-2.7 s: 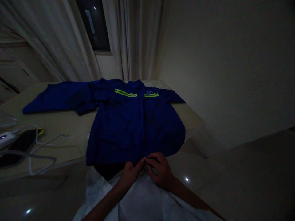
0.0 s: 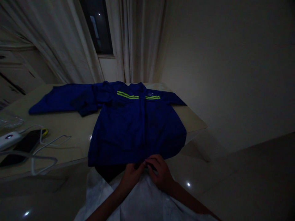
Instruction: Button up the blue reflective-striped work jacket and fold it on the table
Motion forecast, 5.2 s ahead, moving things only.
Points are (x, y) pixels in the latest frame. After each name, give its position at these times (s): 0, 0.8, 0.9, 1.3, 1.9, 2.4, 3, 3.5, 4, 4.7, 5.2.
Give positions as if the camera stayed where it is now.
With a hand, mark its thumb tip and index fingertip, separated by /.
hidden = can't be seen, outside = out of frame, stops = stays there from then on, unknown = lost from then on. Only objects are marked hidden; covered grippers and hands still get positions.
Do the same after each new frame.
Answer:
blue reflective-striped work jacket: (138, 124) (138, 124) (138, 124) (138, 124) (138, 124) (139, 125) (138, 122) (140, 117) stops
left hand: (147, 161)/(146, 163) (146, 162)/(146, 160) (146, 163)/(146, 160) (146, 161)/(146, 161) (144, 162)/(145, 162) (146, 161)/(146, 162) (146, 145)/(151, 146) (136, 102)/(138, 99) (137, 99)/(138, 97) stops
right hand: (150, 166)/(145, 162) (150, 166)/(145, 160) (150, 166)/(145, 160) (149, 166)/(145, 161) (149, 166)/(144, 161) (149, 166)/(144, 161) (145, 93)/(147, 92) (142, 95)/(140, 94) (139, 98)/(138, 95) (140, 95)/(137, 95) (139, 95)/(137, 95)

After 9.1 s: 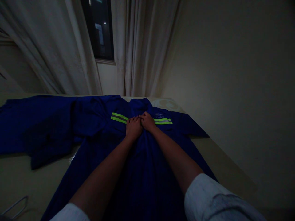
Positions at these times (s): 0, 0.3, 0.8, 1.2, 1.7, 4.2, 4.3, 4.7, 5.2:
blue reflective-striped work jacket: (142, 150) (142, 151) (144, 149) (143, 146) (143, 152) (137, 157) (136, 156) (134, 158) (139, 160)
left hand: (140, 123)/(141, 118) (139, 124)/(141, 118) (142, 122)/(143, 117) (138, 121)/(140, 116) (136, 119)/(131, 110) unknown
right hand: (141, 118)/(138, 116) (141, 118)/(138, 116) (146, 110)/(146, 104) (141, 106)/(148, 98) (155, 126)/(152, 120) (164, 122)/(166, 119) (164, 118)/(166, 115) (157, 118)/(161, 113) (197, 129)/(206, 133)

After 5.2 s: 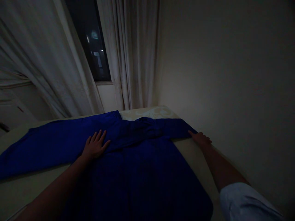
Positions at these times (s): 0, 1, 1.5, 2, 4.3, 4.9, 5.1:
blue reflective-striped work jacket: (139, 167) (131, 169) (125, 172) (126, 174) (121, 177) (120, 167) (150, 162)
right hand: (189, 130)/(198, 133) (191, 130)/(191, 130) (128, 141)/(122, 139) (130, 146)/(124, 139) (184, 111)/(177, 116) (172, 147)/(172, 136) (184, 128)/(188, 122)

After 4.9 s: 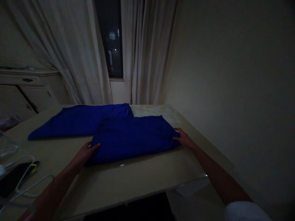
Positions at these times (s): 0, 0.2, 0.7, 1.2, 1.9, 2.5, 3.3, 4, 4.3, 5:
blue reflective-striped work jacket: (134, 138) (153, 144) (161, 142) (173, 126) (174, 119) (178, 118) stops
blue reflective-striped work jacket: (83, 121) (83, 121) (83, 121) (83, 121) (83, 121) (89, 120) (134, 151) (141, 124) (141, 149) (142, 147)
left hand: (104, 141)/(99, 141) (119, 203)/(130, 183) (120, 137)/(120, 136) (119, 140)/(121, 140) (118, 140)/(119, 139) (123, 116)/(122, 118) (108, 129)/(103, 129) (93, 128)/(101, 130) (98, 142)/(102, 148) (121, 151)/(121, 141)
right hand: (174, 136)/(174, 128) (185, 122)/(190, 118) (149, 163)/(151, 144) (166, 137)/(168, 132) (167, 132)/(169, 127) (171, 131)/(173, 126) (164, 135)/(168, 125) unknown

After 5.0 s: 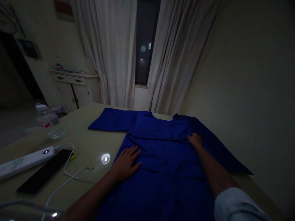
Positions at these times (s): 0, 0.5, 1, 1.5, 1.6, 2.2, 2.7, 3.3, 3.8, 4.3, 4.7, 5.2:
left hand: (141, 164)/(141, 151) (141, 164)/(141, 151) (141, 164)/(141, 151) (140, 164)/(141, 151) (139, 164)/(141, 152) (138, 164)/(142, 151) (138, 166)/(140, 156) (137, 164)/(141, 151) (134, 165)/(138, 153) (161, 142)/(159, 134) (161, 142)/(160, 135) (161, 146)/(162, 145)

